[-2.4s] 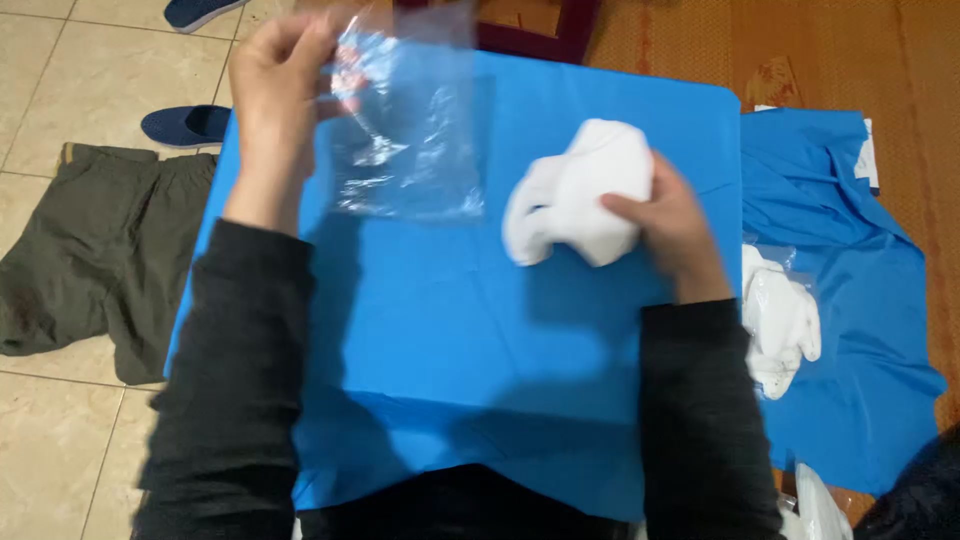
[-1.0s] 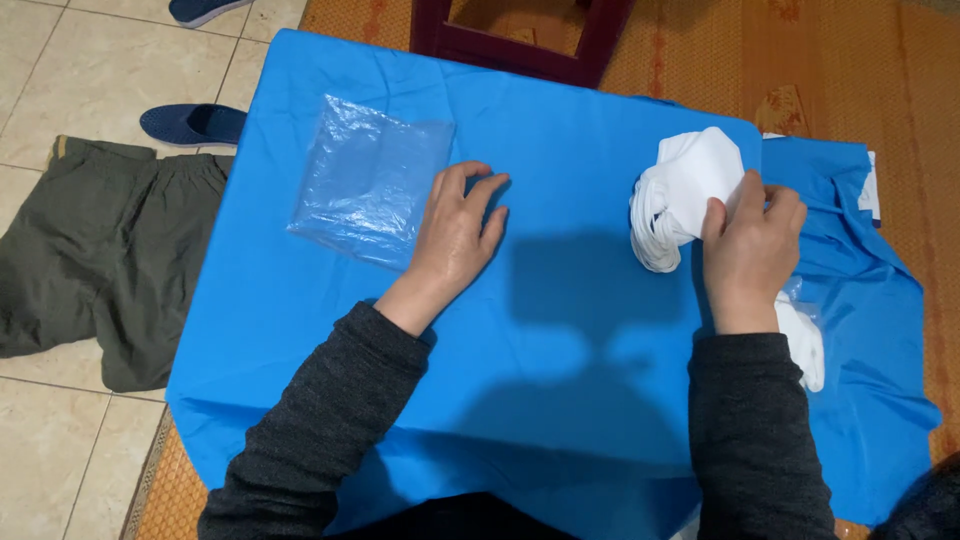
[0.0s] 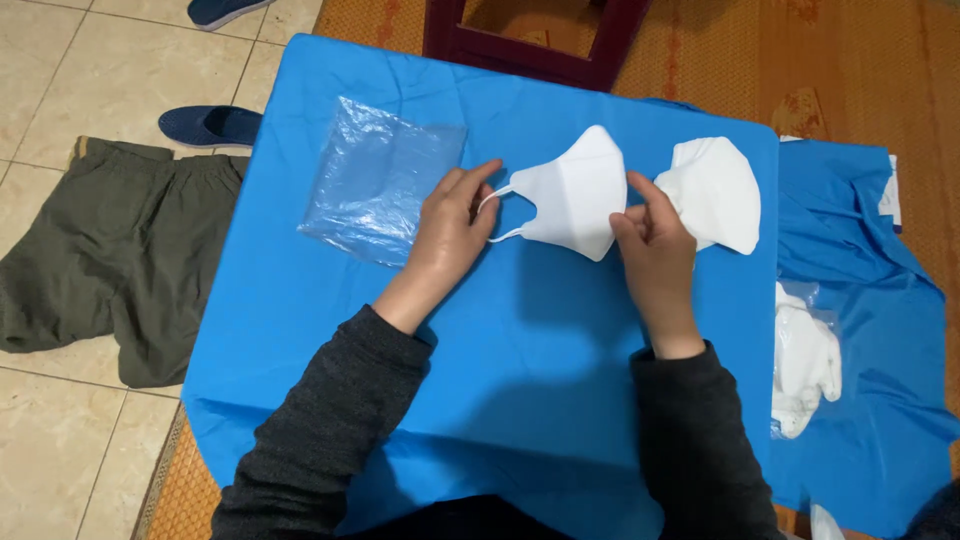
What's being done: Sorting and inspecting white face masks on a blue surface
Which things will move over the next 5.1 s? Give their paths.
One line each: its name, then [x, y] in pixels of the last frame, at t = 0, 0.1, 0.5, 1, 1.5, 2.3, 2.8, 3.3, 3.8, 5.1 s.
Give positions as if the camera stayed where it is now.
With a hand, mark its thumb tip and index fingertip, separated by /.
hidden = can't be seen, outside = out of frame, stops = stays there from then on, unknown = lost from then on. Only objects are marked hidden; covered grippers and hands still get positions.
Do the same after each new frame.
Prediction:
clear plastic bag: [381, 183] [381, 183] [381, 183] [354, 173] [347, 137] stops
white face mask: hidden hidden hidden hidden hidden [717, 181] [726, 188] [638, 187] [590, 195] [565, 206]
left hand: [492, 204]/[500, 166] [487, 205]/[501, 178] [484, 202]/[498, 183] [417, 201]/[422, 154] [452, 188]/[474, 144] [499, 206]/[502, 176] [498, 203]/[502, 177] [523, 218]/[517, 159] [524, 219]/[506, 147] [486, 207]/[497, 191]
right hand: [620, 218]/[631, 179] [618, 219]/[624, 185] [606, 218]/[593, 206] [607, 221]/[604, 200] [704, 214]/[781, 183] [708, 220]/[764, 185] [769, 209]/[775, 196] [692, 207]/[686, 193] [631, 227]/[639, 189] [600, 234]/[598, 214]

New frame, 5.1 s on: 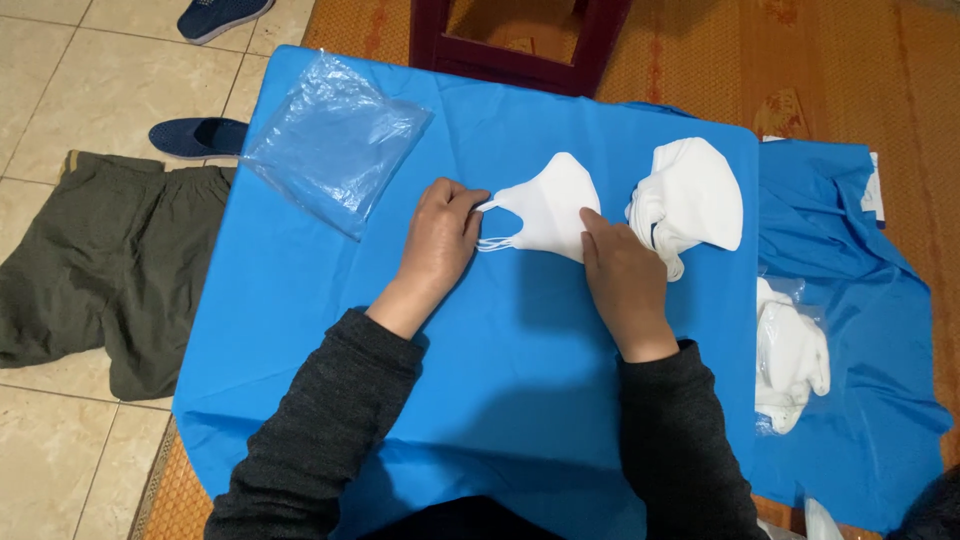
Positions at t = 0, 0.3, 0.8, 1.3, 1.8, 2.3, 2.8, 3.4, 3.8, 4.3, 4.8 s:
white face mask: hidden hidden [700, 188] [700, 184] [594, 193] [568, 198] [550, 208] stops
white face mask: hidden hidden hidden hidden hidden hidden hidden hidden [699, 185] [697, 186] [641, 194]
left hand: [475, 210]/[486, 194] [488, 214]/[488, 192] [484, 207]/[485, 183] [484, 208]/[485, 182] [524, 238]/[507, 161] [489, 210]/[500, 183] [475, 220]/[492, 198] [492, 214]/[490, 184] [490, 213]/[491, 183] [490, 213]/[492, 185] [511, 214]/[503, 163]
right hand: [588, 234]/[585, 214] [701, 209]/[707, 186] [705, 219]/[750, 196] [744, 206]/[745, 200] [634, 221]/[642, 200] [613, 225]/[619, 191] [590, 232]/[581, 213] [716, 213]/[766, 181] [701, 221]/[752, 189] [739, 208]/[746, 201] [692, 211]/[697, 200]

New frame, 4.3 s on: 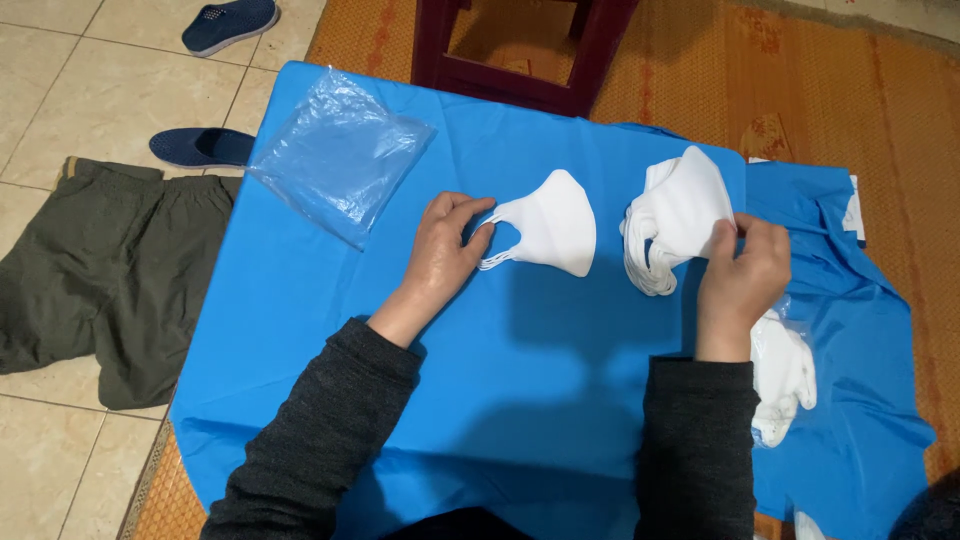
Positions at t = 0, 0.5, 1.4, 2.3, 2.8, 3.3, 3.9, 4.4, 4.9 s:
white face mask: [690, 204] [639, 211] [553, 222] [550, 224] [550, 224] [550, 224] hidden hidden hidden
white face mask: hidden hidden hidden hidden [686, 203] [630, 204] [562, 212] [551, 220] [553, 222]
left hand: [491, 226]/[493, 199] [513, 227]/[506, 179] [488, 234]/[492, 205] [497, 225]/[492, 199] [495, 224]/[491, 205] [519, 235]/[501, 174] [489, 219]/[494, 192] [482, 228]/[490, 207] [493, 229]/[488, 202]
right hand: [729, 225]/[736, 219] [686, 227]/[690, 217] [592, 241]/[586, 219] [703, 233]/[746, 213] [693, 238]/[725, 213] [671, 234]/[668, 223] [607, 238]/[616, 206] [590, 246]/[580, 226] [674, 226]/[685, 197]

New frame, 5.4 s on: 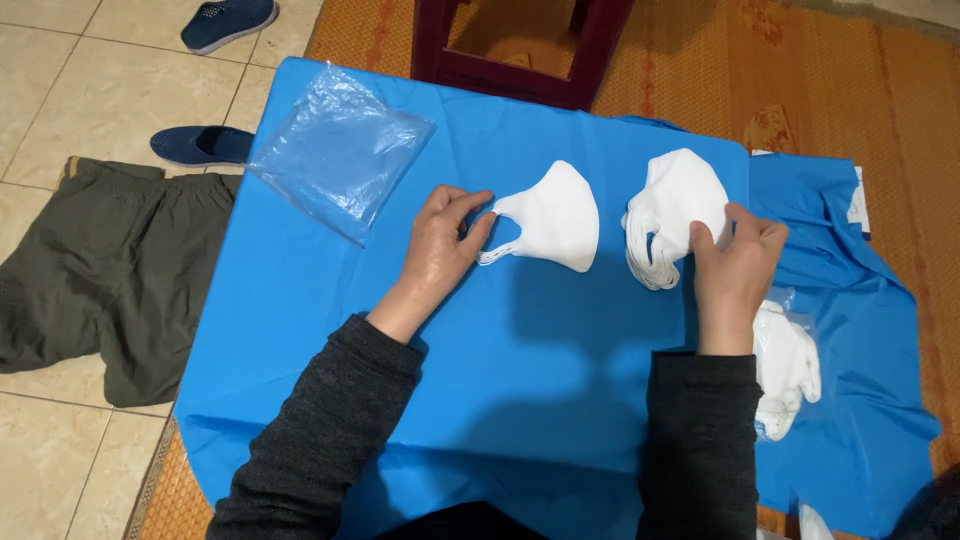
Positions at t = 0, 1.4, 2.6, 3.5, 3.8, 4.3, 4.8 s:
white face mask: [689, 199] [586, 204] [551, 214] [553, 217] [553, 217] [553, 217] hidden
white face mask: hidden hidden hidden [689, 197] [690, 197] [670, 191] [573, 203]
left hand: [491, 217]/[489, 189] [536, 260]/[516, 173] [481, 225]/[493, 204] [493, 212]/[491, 188] [493, 211]/[491, 187] [506, 221]/[498, 174] [504, 224]/[501, 174]
right hand: [698, 228]/[733, 206] [632, 232]/[639, 206] [590, 240]/[584, 217] [698, 231]/[737, 205] [705, 230]/[733, 212] [705, 219]/[720, 217] [615, 231]/[632, 195]

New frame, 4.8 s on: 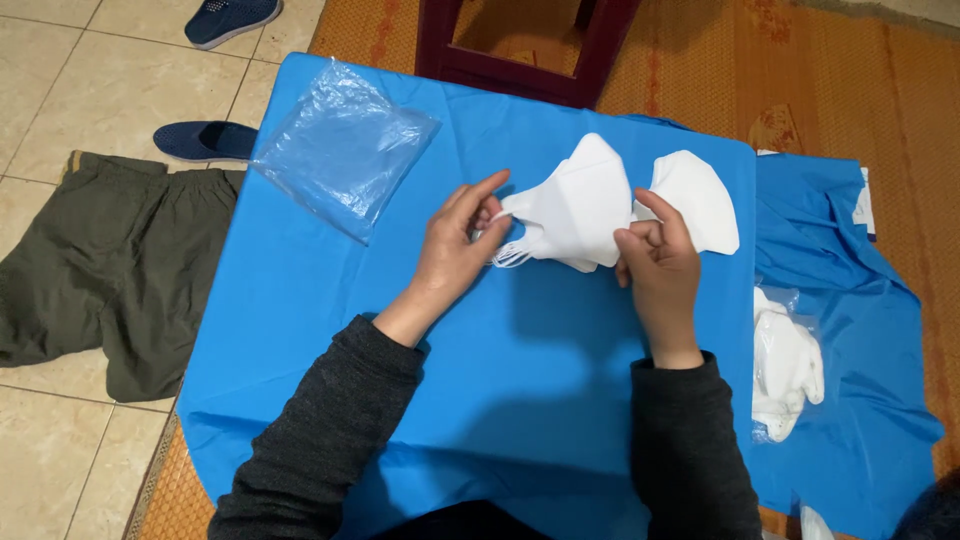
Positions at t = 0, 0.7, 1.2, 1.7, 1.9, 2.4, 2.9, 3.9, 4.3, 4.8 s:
white face mask: [579, 202] [556, 214] [557, 217] [557, 217] [557, 217] [557, 217] [557, 217] hidden hidden hidden
white face mask: hidden hidden hidden [694, 200] [695, 201] [693, 197] [641, 207] [563, 215] stops
left hand: [509, 223]/[506, 172] [486, 227]/[492, 207] [500, 230]/[492, 195] [503, 225]/[496, 195] [502, 224]/[496, 195] [502, 223]/[497, 194] [525, 237]/[504, 164] [493, 227]/[500, 200] [487, 231]/[497, 205] [501, 221]/[493, 196]
right hand: [620, 231]/[638, 195] [596, 238]/[584, 216] [685, 219]/[691, 195] [703, 231]/[741, 214] [706, 230]/[745, 212] [733, 219]/[741, 221] [693, 224]/[701, 217] [606, 241]/[602, 210] [599, 242]/[588, 218] [706, 230]/[751, 200]

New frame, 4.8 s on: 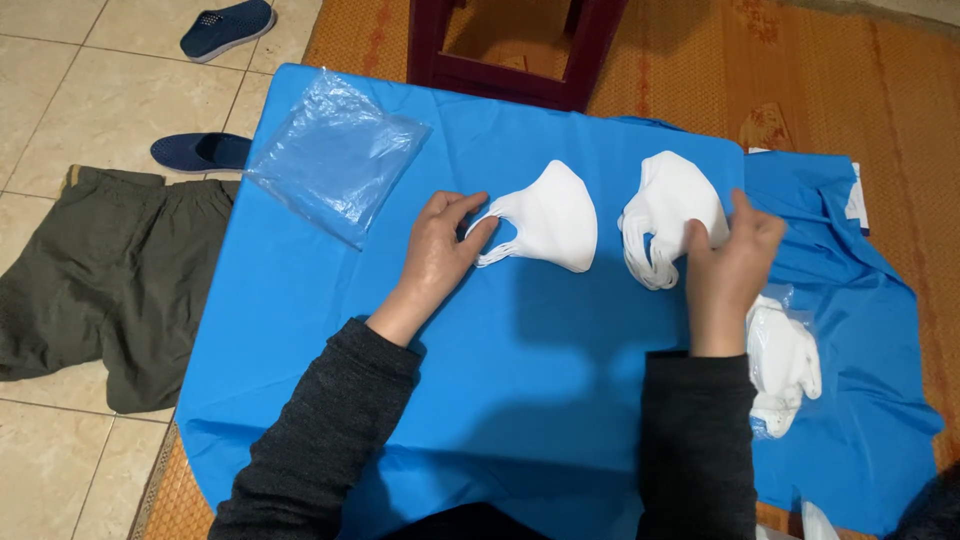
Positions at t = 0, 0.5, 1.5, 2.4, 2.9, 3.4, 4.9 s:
white face mask: hidden [685, 196] [583, 196] [549, 214] stops
white face mask: hidden hidden hidden hidden hidden [684, 197] [639, 202]
left hand: [493, 222]/[485, 198] [492, 221]/[487, 200] [506, 228]/[497, 172] [495, 232]/[492, 201] [492, 226]/[488, 199] [495, 225]/[489, 193] [524, 245]/[500, 167]
right hand: [696, 226]/[739, 195] [693, 233]/[736, 202] [625, 227]/[639, 193] [586, 238]/[579, 215] [659, 221]/[660, 200] [695, 232]/[730, 203] [666, 230]/[673, 221]

